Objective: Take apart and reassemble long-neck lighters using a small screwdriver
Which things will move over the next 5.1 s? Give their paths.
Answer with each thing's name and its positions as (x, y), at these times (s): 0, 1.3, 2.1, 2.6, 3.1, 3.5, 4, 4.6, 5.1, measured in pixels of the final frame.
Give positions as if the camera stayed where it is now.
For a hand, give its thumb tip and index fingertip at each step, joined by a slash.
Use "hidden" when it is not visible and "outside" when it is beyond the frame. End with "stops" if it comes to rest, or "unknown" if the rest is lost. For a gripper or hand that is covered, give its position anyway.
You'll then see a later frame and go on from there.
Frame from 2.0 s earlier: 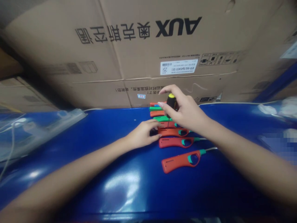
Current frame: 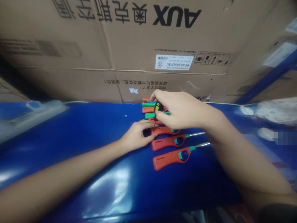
left hand: (157, 134)/(159, 129) (155, 135)/(154, 133) stops

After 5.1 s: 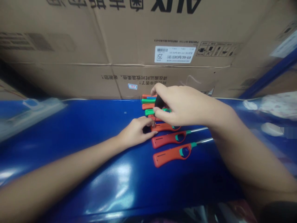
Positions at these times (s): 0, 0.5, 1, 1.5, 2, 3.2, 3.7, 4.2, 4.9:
black and yellow screwdriver: (159, 104) (157, 105) (157, 104) (157, 104) (162, 95) (162, 116) (163, 116) (163, 116) (167, 112)
left hand: (155, 132)/(155, 129) (155, 131)/(155, 129) (155, 131)/(155, 128) (156, 132)/(154, 129) (157, 132)/(154, 128) (155, 118)/(151, 122) (125, 109)/(122, 111) (127, 108)/(126, 110) (121, 110)/(127, 109)
right hand: (156, 107)/(155, 99) (153, 109)/(152, 99) (154, 108)/(152, 97) (155, 108)/(152, 94) (157, 101)/(155, 97) (161, 130)/(167, 123) (161, 129)/(165, 122) (161, 129)/(165, 123) (165, 122)/(171, 118)

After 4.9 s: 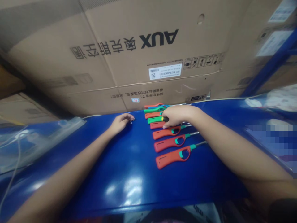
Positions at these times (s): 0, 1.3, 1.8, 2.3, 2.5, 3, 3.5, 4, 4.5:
black and yellow screwdriver: (165, 119) (153, 105) (152, 106) (150, 107) (150, 107) (146, 111) (149, 107) (150, 109) (148, 109)
left hand: (127, 121)/(133, 120) (154, 129)/(154, 123) (155, 130)/(154, 125) (154, 130)/(155, 125) stops
right hand: (164, 128)/(170, 124) (148, 107)/(147, 101) (147, 108)/(146, 103) (144, 108)/(145, 104) (144, 108)/(145, 105) (141, 113)/(141, 110) (142, 105)/(149, 105) (146, 106)/(146, 104) (144, 108)/(144, 105)

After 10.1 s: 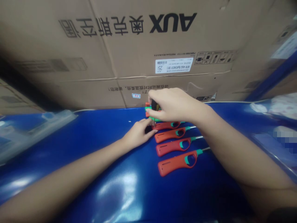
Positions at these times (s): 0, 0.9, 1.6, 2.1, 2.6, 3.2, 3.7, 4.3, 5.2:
black and yellow screwdriver: (155, 107) (155, 106) (155, 105) (154, 104) (169, 105) (174, 101) (156, 98) stops
left hand: (156, 131)/(155, 128) (156, 130)/(154, 128) (156, 130)/(154, 128) (156, 129)/(155, 128) (153, 127)/(154, 128) (157, 122)/(154, 124) (130, 116)/(128, 118) (127, 118)/(128, 119) (145, 122)/(147, 118)
right hand: (151, 108)/(152, 104) (153, 107)/(152, 102) (152, 106)/(153, 102) (154, 106)/(153, 102) (169, 109)/(172, 107) (171, 106)/(175, 104) (154, 99)/(153, 94) (153, 100)/(151, 95) (153, 103)/(153, 99)

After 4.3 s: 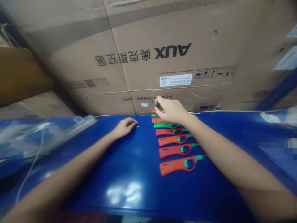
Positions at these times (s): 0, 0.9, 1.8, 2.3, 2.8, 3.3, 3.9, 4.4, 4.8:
left hand: (136, 123)/(137, 124) (151, 127)/(152, 123) (163, 132)/(164, 126) (161, 133)/(164, 126) (161, 134)/(164, 127) (162, 133)/(164, 128) (162, 133)/(163, 128) (162, 133)/(160, 130) (162, 133)/(159, 131)

